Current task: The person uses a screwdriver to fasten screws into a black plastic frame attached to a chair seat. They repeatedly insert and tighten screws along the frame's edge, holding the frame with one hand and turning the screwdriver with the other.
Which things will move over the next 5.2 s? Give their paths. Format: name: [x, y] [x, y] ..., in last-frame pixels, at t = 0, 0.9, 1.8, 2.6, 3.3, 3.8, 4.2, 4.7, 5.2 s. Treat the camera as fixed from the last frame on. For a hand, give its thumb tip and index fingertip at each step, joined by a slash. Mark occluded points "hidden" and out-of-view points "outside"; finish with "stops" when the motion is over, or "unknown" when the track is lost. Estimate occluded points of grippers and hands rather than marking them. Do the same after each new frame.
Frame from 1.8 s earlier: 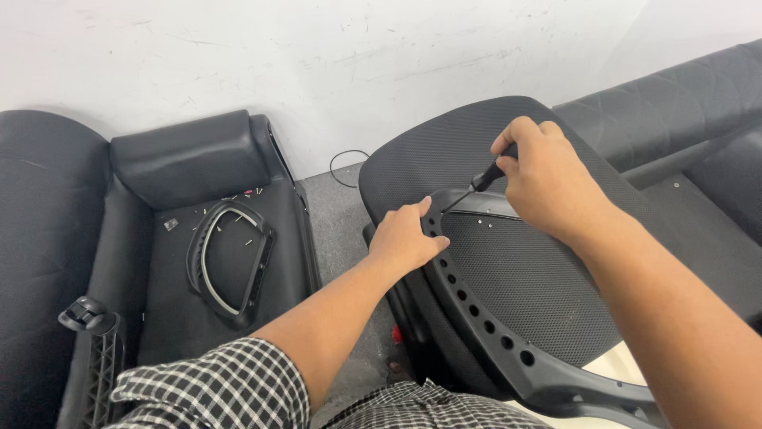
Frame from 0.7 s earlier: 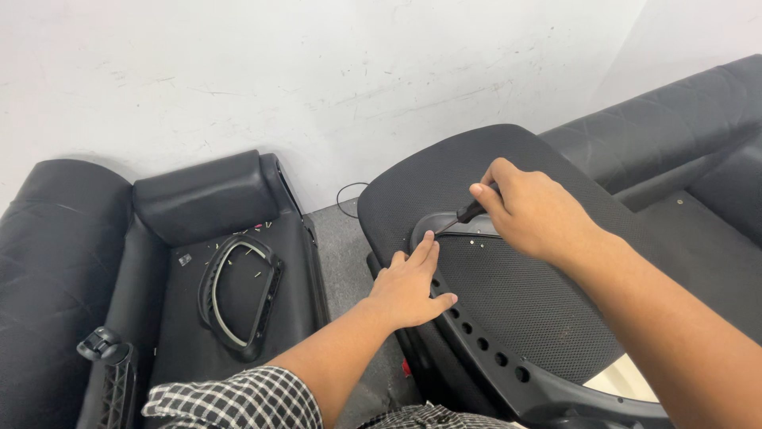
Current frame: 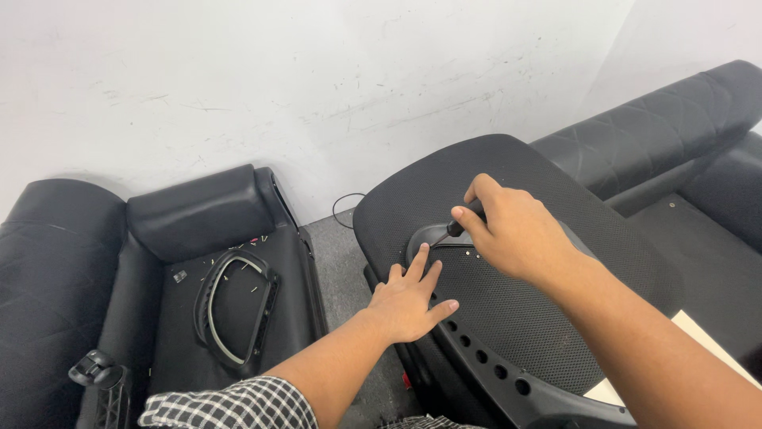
black plastic armrest frame with holes: [473, 349] [474, 346] [492, 360] stops
left hand: [455, 305]/[435, 262] [462, 324]/[437, 269] [456, 312]/[442, 272] [452, 296]/[443, 249] [450, 294]/[438, 238] [451, 292]/[439, 237] [455, 293]/[440, 236] [461, 312]/[440, 238] [467, 320]/[440, 240]
right hand: [457, 211]/[475, 208] [471, 200]/[485, 211] [466, 206]/[480, 186] [462, 209]/[472, 202] [465, 202]/[466, 196] [462, 191]/[475, 190] [472, 206]/[473, 196] [478, 210]/[464, 207] [466, 182]/[481, 192]

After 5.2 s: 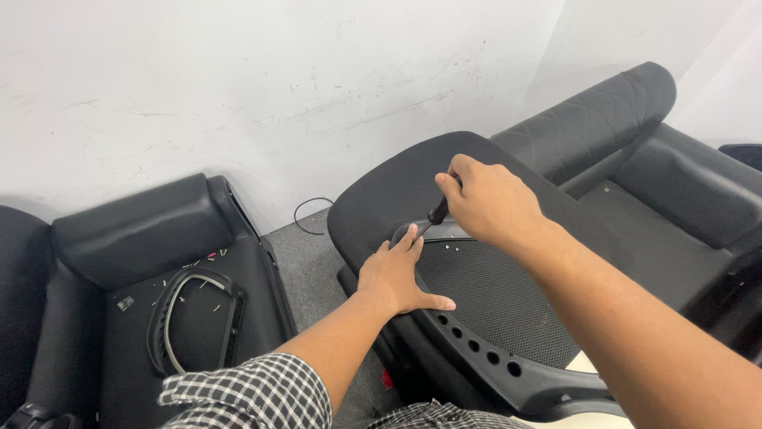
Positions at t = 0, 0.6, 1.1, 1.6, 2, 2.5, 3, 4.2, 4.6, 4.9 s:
left hand: [452, 314]/[417, 238] [448, 306]/[416, 234] [446, 306]/[414, 234] [443, 307]/[419, 240] [445, 309]/[420, 259] [440, 311]/[424, 264] [439, 306]/[423, 265] [441, 307]/[423, 268] [441, 310]/[393, 244] [442, 311]/[378, 248]
right hand: [444, 177]/[457, 186] [437, 178]/[441, 161] [441, 188]/[447, 181] [444, 194]/[454, 165] [443, 197]/[444, 157] [436, 190]/[443, 185] [440, 201]/[447, 198] [444, 182]/[454, 184] [437, 182]/[455, 174] [444, 191]/[447, 187]

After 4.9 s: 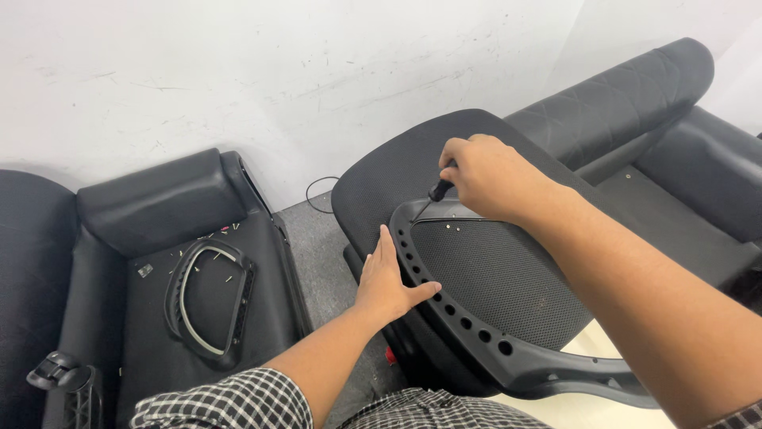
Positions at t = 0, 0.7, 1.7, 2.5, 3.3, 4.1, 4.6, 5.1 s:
black-handled screwdriver: [439, 189] [424, 192] [420, 177] [430, 173] [477, 200] [482, 258] stops
left hand: [438, 291]/[379, 227] [441, 294]/[382, 231] [436, 182]/[435, 169] [435, 194]/[428, 176] [407, 208]/[409, 224] [420, 218]/[404, 236] [415, 205]/[416, 234] [404, 199]/[395, 236]
right hand: [441, 171]/[446, 167] [407, 162]/[443, 172] [411, 144]/[422, 133] [431, 155]/[428, 139] [495, 179]/[498, 175] [518, 252]/[513, 262] [515, 250]/[510, 259] [512, 254]/[507, 264]

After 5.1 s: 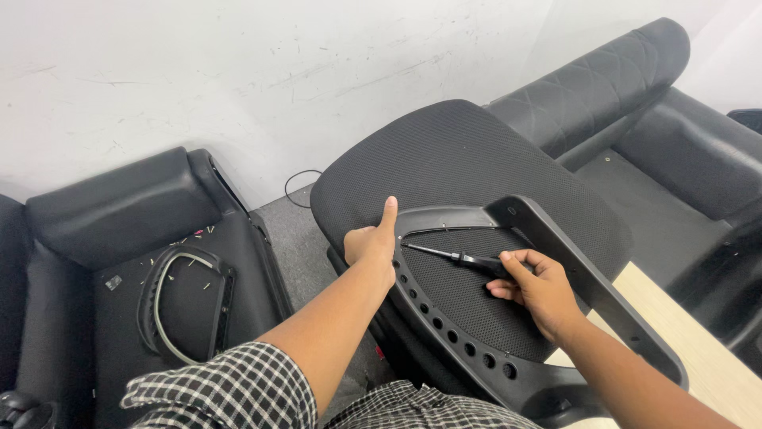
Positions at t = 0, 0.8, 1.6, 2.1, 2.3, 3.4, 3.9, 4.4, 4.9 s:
black-handled screwdriver: [472, 261] [461, 271] [465, 276] [461, 285] [463, 275] [453, 283] [448, 270] [449, 268] [465, 266]
left hand: [391, 199]/[382, 239] [401, 205]/[388, 240] [406, 216]/[400, 241] [396, 199]/[402, 241] [393, 200]/[398, 242] [389, 223]/[391, 259] [399, 213]/[397, 252] [394, 213]/[400, 253] [391, 218]/[395, 233]
right hand: [505, 254]/[500, 263] [469, 284]/[483, 285] [479, 287]/[482, 296] [468, 299]/[469, 290] [470, 290]/[469, 279] [464, 305]/[471, 301] [456, 300]/[468, 299] [455, 300]/[469, 302] [468, 283]/[485, 303]

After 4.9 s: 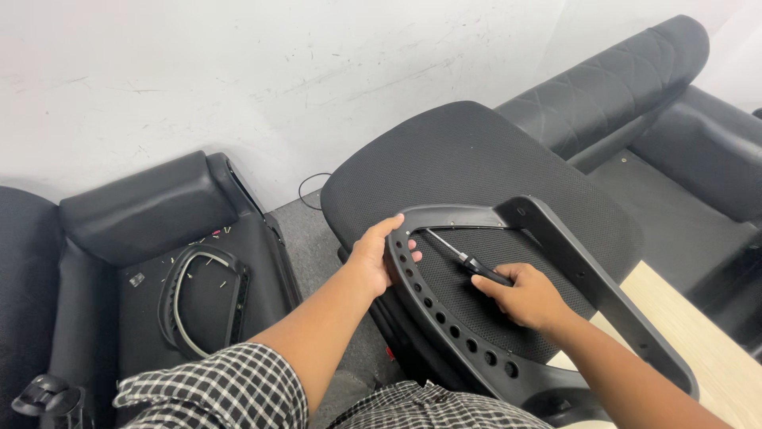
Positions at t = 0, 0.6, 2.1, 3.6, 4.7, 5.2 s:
black-handled screwdriver: [473, 265] [469, 282] [429, 254] [424, 250] [430, 262] [433, 261]
left hand: [399, 217]/[404, 232] [403, 220]/[406, 239] [400, 222]/[409, 244] [403, 241]/[403, 230] [395, 255]/[401, 243] [395, 256]/[397, 253]
right hand: [476, 282]/[493, 302] [476, 303]/[475, 288] [432, 254]/[427, 259] [430, 255]/[416, 246] [435, 266]/[423, 258] [438, 266]/[427, 259]

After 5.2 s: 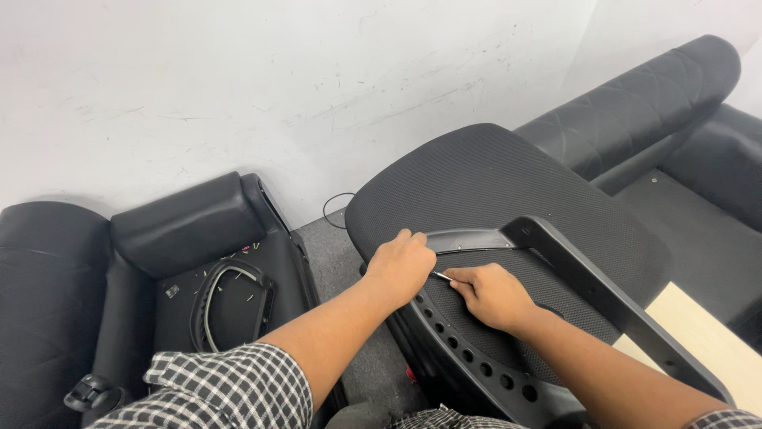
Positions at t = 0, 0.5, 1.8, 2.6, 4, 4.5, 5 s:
black-handled screwdriver: [446, 278] [465, 293] [487, 289] [489, 294] [497, 281] stops
black plastic armrest frame with holes: [476, 362] [492, 371] [489, 377] stops
left hand: [409, 272]/[412, 270] [413, 268]/[410, 250] [453, 263]/[447, 268] [444, 259]/[445, 251] [434, 251]/[438, 249] [429, 257]/[430, 251] [425, 260]/[427, 255]
right hand: [452, 282]/[441, 275] [469, 299]/[464, 290] [486, 300]/[477, 287] [480, 302]/[475, 294] [499, 299]/[494, 271] [500, 298]/[490, 271] [497, 299]/[485, 271]

